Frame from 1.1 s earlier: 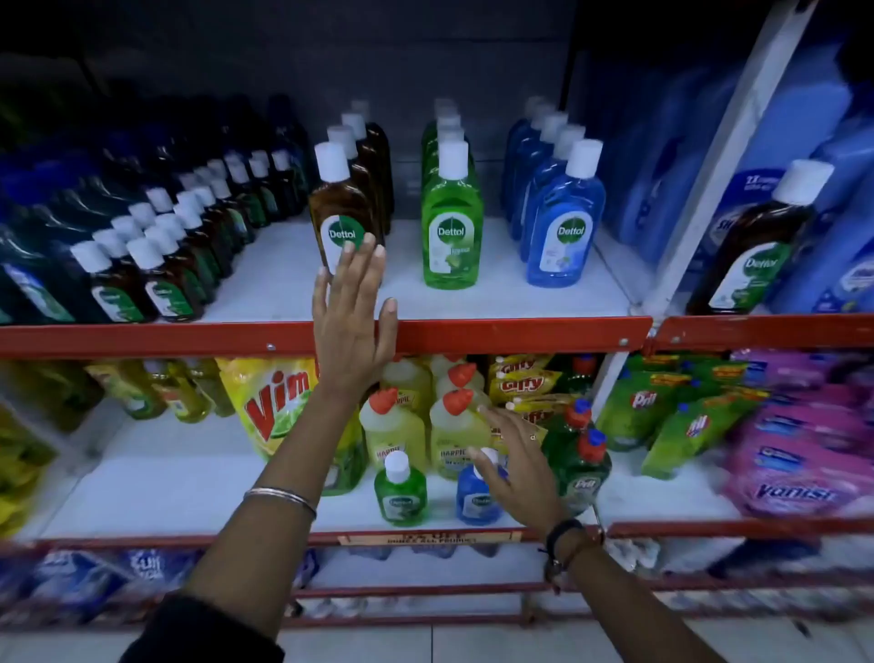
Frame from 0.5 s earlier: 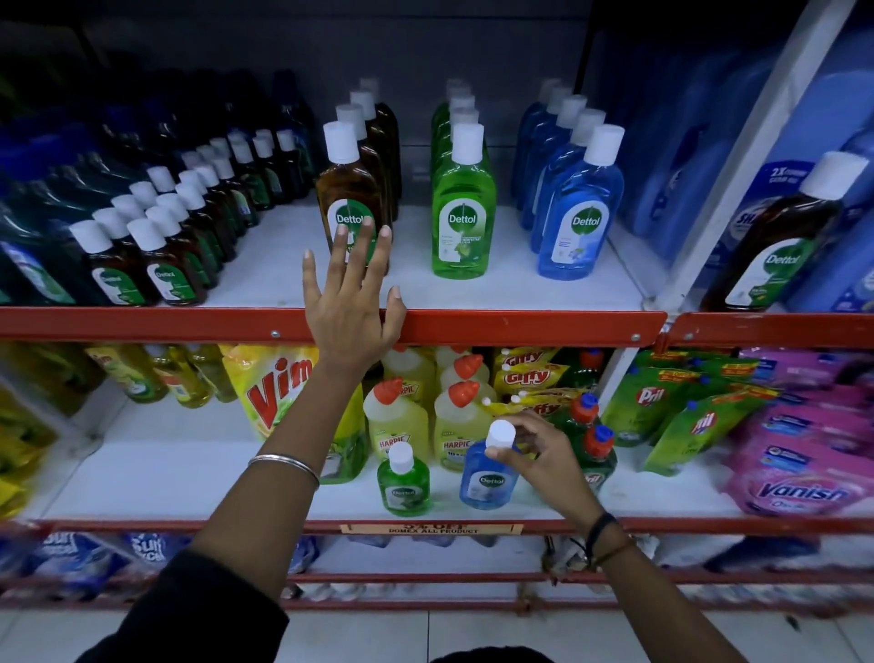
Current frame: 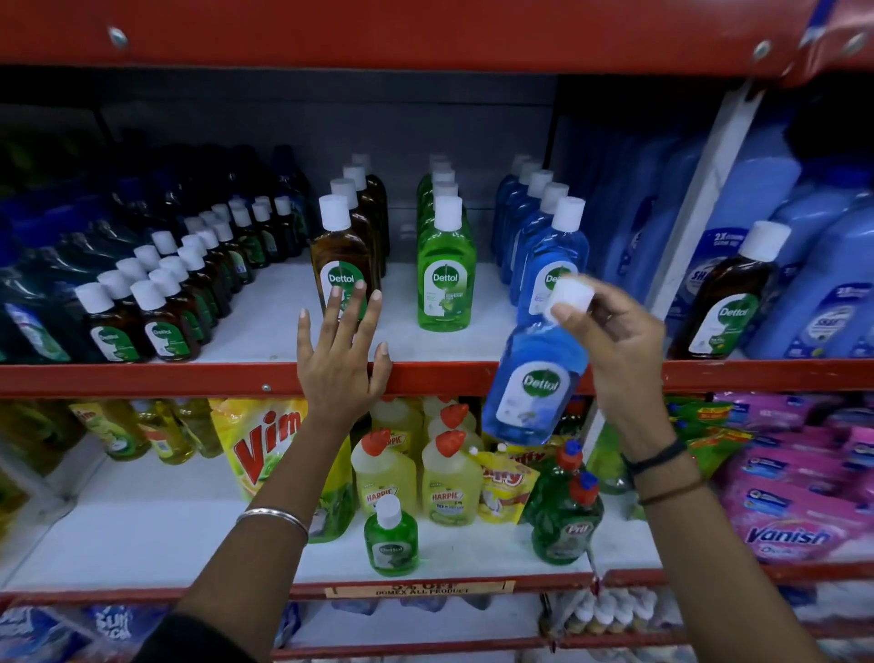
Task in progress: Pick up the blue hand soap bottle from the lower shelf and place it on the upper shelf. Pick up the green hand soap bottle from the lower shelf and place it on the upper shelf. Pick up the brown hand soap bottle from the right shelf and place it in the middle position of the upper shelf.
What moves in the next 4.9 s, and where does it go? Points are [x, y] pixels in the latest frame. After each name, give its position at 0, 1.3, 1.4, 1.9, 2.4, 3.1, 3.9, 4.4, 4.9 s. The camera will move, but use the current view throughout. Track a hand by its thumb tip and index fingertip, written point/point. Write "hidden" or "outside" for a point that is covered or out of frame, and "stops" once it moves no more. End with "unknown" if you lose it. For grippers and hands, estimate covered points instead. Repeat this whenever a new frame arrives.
blue Dettol bottle: [538, 369] [566, 308] stops
green Dettol bottle: [391, 537] [391, 537] [391, 537] [382, 557] [406, 466] [444, 309] stops
brown Dettol bottle: [731, 297] [731, 297] [731, 297] [731, 297] [731, 297] [731, 297] [731, 297] [716, 316] [731, 306]
left hand: [377, 337]/[367, 289] [350, 354]/[339, 311] [350, 354]/[339, 311] [352, 355]/[341, 312] [352, 356]/[342, 313] [349, 355]/[345, 315] [350, 356]/[343, 319] stops
right hand: [555, 315]/[565, 286] [504, 362]/[512, 341] [448, 430]/[448, 411] [372, 546]/[375, 518] [405, 425]/[409, 400] [439, 248]/[446, 236] [682, 253]/[686, 242] [733, 274]/[743, 262] [733, 261]/[780, 241]

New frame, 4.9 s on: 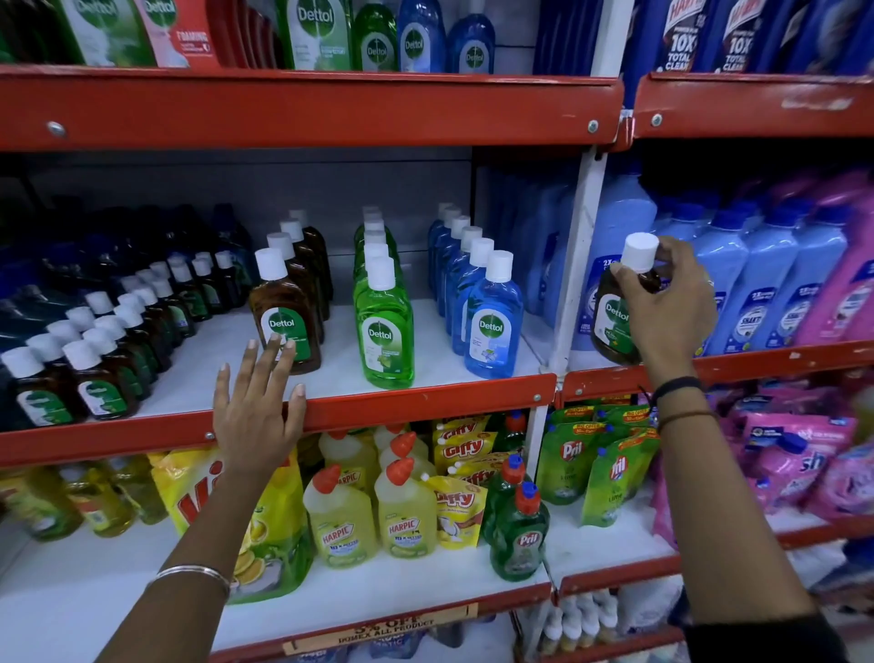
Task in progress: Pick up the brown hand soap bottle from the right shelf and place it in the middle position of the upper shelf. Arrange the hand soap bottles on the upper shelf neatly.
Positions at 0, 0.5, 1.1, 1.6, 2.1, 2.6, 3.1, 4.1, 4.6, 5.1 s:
brown Dettol bottle: [624, 303] [451, 326] [283, 328] [278, 335] stops
left hand: [294, 382]/[282, 344] [248, 382]/[234, 342] [234, 386]/[222, 342] [232, 374]/[226, 340] [205, 330]/[241, 307] [207, 331]/[237, 309] [328, 310]/[351, 289] [336, 318]/[350, 292] [466, 296]/[458, 287] [455, 307]/[471, 298]
right hand: [618, 265]/[652, 247] [430, 260]/[458, 242] [238, 283]/[272, 261] [269, 294]/[289, 281] [293, 323]/[301, 324] [296, 320]/[304, 319] [418, 339]/[431, 316] [428, 312]/[404, 303] [541, 320]/[533, 300] [536, 310]/[516, 297]

